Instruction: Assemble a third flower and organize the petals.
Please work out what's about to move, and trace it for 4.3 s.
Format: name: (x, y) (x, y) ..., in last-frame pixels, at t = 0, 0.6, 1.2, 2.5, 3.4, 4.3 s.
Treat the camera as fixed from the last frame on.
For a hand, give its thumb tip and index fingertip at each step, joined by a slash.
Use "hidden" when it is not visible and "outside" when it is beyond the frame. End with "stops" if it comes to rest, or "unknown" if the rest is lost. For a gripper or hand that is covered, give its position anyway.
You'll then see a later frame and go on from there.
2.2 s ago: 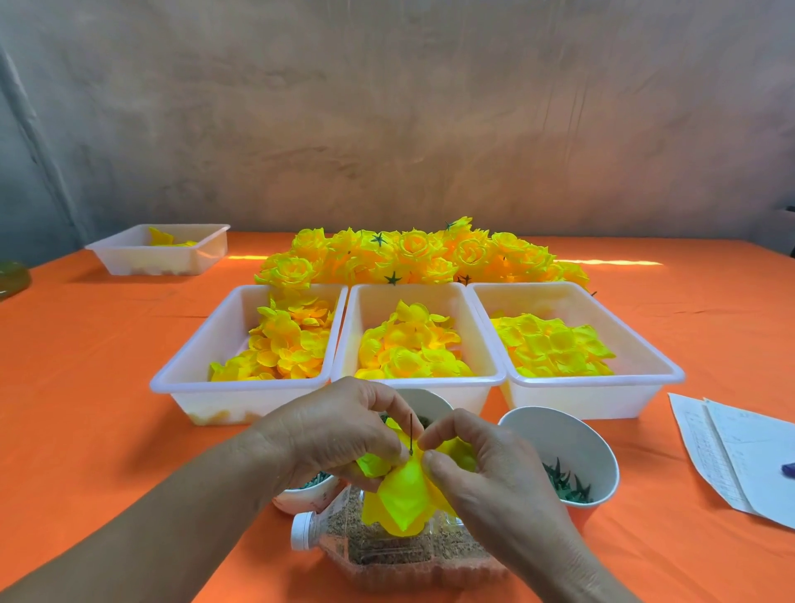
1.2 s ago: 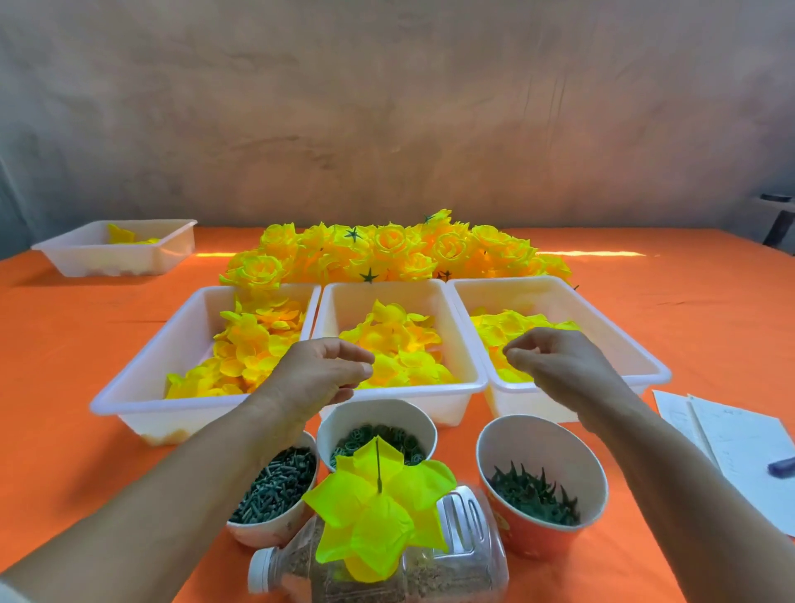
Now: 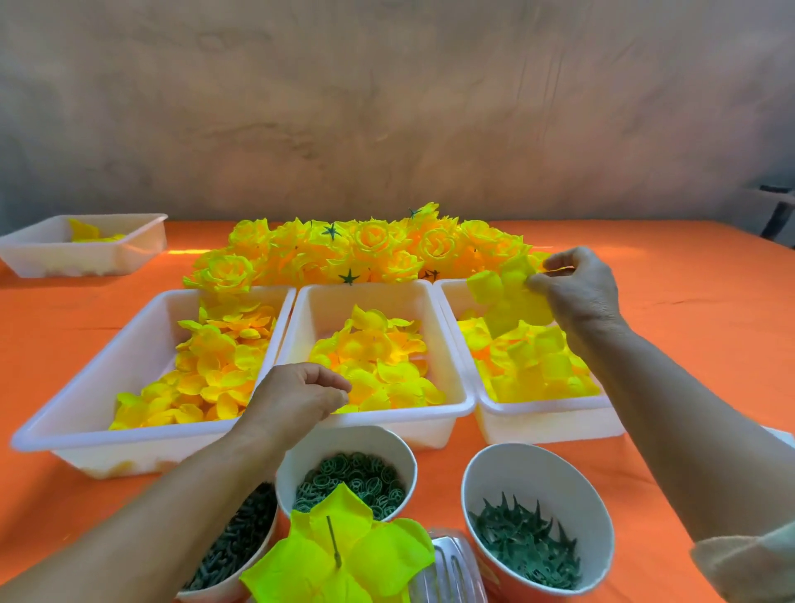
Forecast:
yellow fabric rose: (338, 562) (338, 562) (338, 562) (338, 562) (338, 562) (345, 578)
yellow-green petal layer: (509, 293) (365, 328) (359, 385) (342, 493) (336, 502) (340, 554)
left hand: (342, 396)/(350, 393) (385, 326)/(388, 339) (358, 407)/(372, 371) (326, 462)/(342, 423) (335, 475)/(340, 429) (319, 550)/(337, 508)
right hand: (526, 277)/(540, 262) (397, 355)/(385, 364) (367, 377)/(379, 394) (334, 511)/(321, 518) (334, 519)/(315, 536) (355, 548)/(369, 494)

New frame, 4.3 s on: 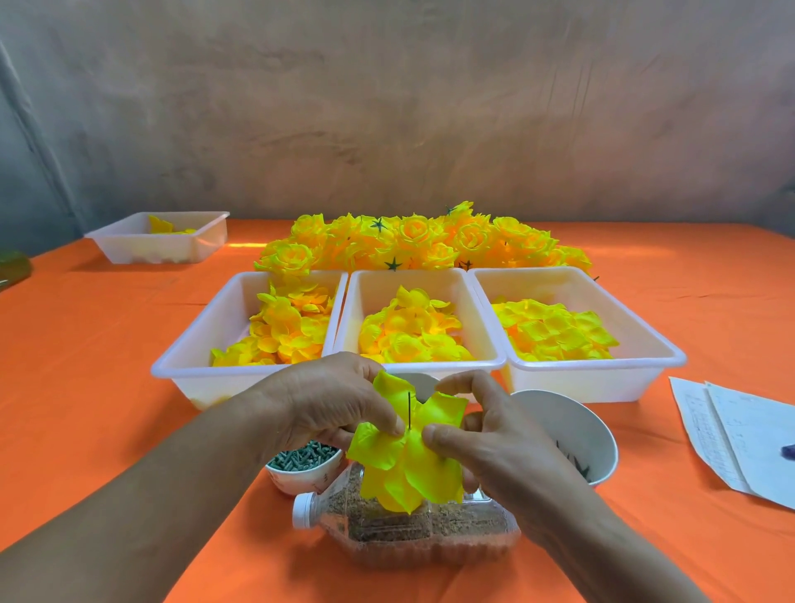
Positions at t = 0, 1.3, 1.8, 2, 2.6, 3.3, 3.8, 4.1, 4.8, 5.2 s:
yellow fabric rose: (405, 472) (419, 470) stops
green star-shaped calyx: hidden hidden hidden hidden hidden (494, 380) (404, 390) (409, 382) (445, 360) (452, 368)
left hand: (393, 435)/(403, 414) (455, 477)/(453, 453) (456, 466)/(452, 441) stops
right hand: (422, 428)/(431, 393) (520, 439)/(496, 440) (525, 436)/(505, 433) (535, 425)/(539, 424) (524, 404)/(529, 405) (502, 382)/(497, 372) (406, 396)/(401, 376) (412, 388)/(404, 367) (459, 362)/(432, 361) (459, 376)/(447, 357)

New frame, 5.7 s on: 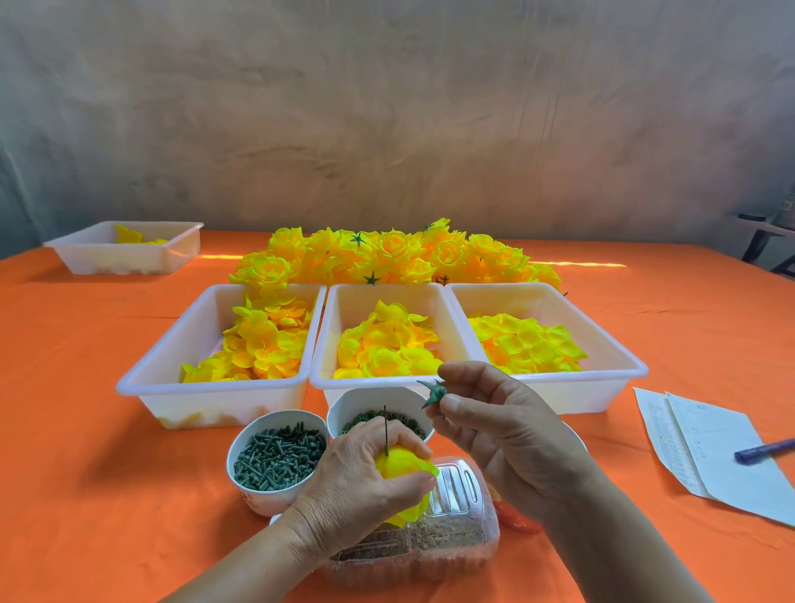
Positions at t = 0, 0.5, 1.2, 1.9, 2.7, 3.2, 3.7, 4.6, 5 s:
green star-shaped calyx: (434, 394) (454, 381) (447, 335) (455, 340) (490, 331) (475, 337) (464, 347) (513, 358) hidden
left hand: (433, 478)/(430, 454) (433, 486)/(437, 410) (454, 353)/(446, 345) (456, 353)/(456, 353) (484, 334)/(483, 328) (481, 333)/(469, 338) (470, 342)/(452, 356) (424, 371)/(418, 373) (419, 380)/(421, 387)
right hand: (441, 408)/(435, 374) (461, 387)/(451, 370) (453, 339)/(459, 329) (464, 348)/(467, 351) (487, 340)/(484, 337) (485, 347)/(477, 348) (475, 352)/(468, 359) (518, 353)/(518, 361) (552, 418)/(527, 417)

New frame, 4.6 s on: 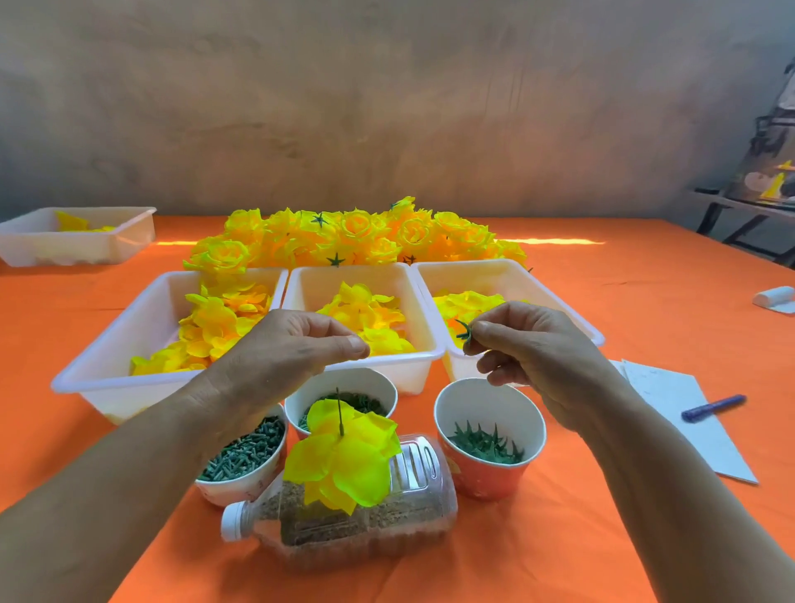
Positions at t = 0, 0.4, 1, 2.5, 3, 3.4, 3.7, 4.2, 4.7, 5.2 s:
green star-shaped calyx: hidden hidden hidden (347, 317) (339, 336) (331, 386) (331, 395) (336, 414) (337, 428) (339, 433)
left hand: (374, 349)/(369, 351) (371, 359)/(374, 366) (374, 359)/(377, 368) (341, 334)/(344, 328) (330, 347)/(340, 343) (325, 444)/(334, 402) (319, 433)/(333, 397) (330, 415)/(340, 394) (331, 422)/(338, 406) (347, 429)/(344, 420)
right hand: (471, 326)/(470, 335) (510, 389)/(486, 390) (486, 410)/(485, 427) (359, 317)/(350, 300) (345, 347)/(336, 327) (333, 397)/(326, 378) (335, 404)/(325, 382) (334, 424)/(331, 410) (345, 404)/(337, 413) (340, 418)/(340, 424)

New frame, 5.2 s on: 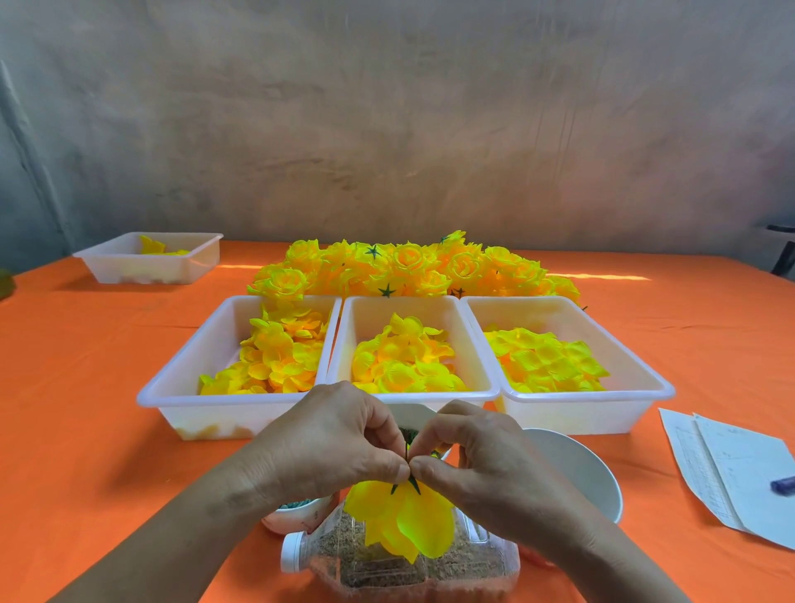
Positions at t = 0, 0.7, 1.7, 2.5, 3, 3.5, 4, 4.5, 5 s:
yellow fabric rose: (402, 506) (403, 511) (402, 512) (402, 507) (403, 508) (400, 500) (398, 506) (399, 496) (424, 275)
left hand: (413, 472)/(411, 462) (408, 488)/(402, 484) (401, 482)/(401, 474) (391, 485)/(394, 471) (392, 483)/(392, 467) (365, 456)/(376, 442) (343, 427)/(362, 409) (342, 423)/(356, 382) (376, 369)/(377, 354)
right hand: (406, 460)/(406, 465) (403, 466)/(405, 467) (403, 473)/(408, 472) (401, 469)/(420, 465) (400, 467)/(417, 461) (425, 456)/(426, 460) (397, 474)/(399, 472) (397, 459)/(397, 462) (450, 274)/(445, 274)

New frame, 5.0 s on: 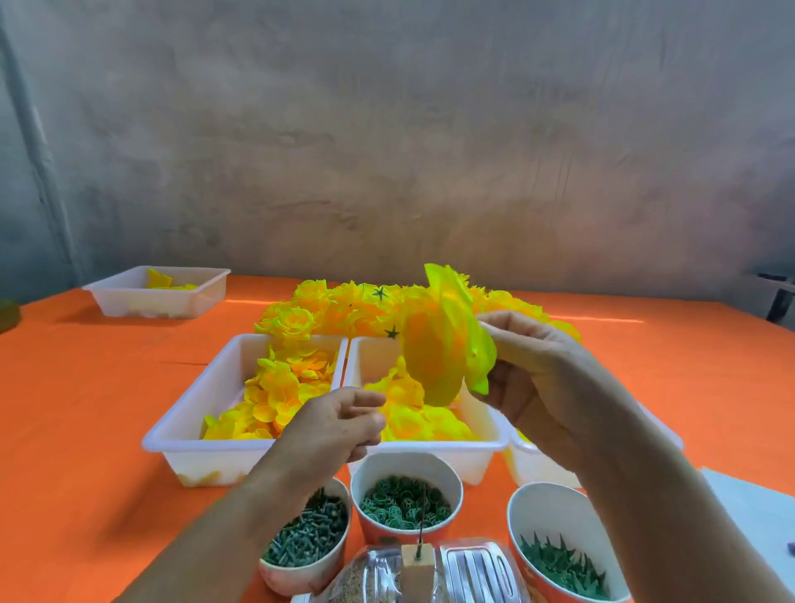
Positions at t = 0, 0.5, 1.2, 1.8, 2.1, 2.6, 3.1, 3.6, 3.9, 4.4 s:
yellow fabric rose: (446, 336) (465, 397) (501, 407) (500, 414) (491, 432) (492, 426) (528, 434) (519, 418) (513, 422) (496, 414)
left hand: (390, 420)/(391, 404) (451, 384)/(454, 373) (497, 395)/(479, 400) (458, 365)/(466, 369) (499, 361)/(472, 391) (484, 386)/(475, 386) (502, 378)/(478, 400) (479, 377)/(472, 397) (476, 355)/(452, 389) (458, 366)/(454, 385)
right hand: (471, 337)/(466, 336) (457, 398)/(434, 372) (498, 415)/(482, 399) (492, 425)/(490, 400) (500, 421)/(480, 413) (502, 430)/(474, 423) (540, 443)/(487, 413) (506, 422)/(494, 417) (506, 431)/(492, 416) (485, 424)/(484, 414)

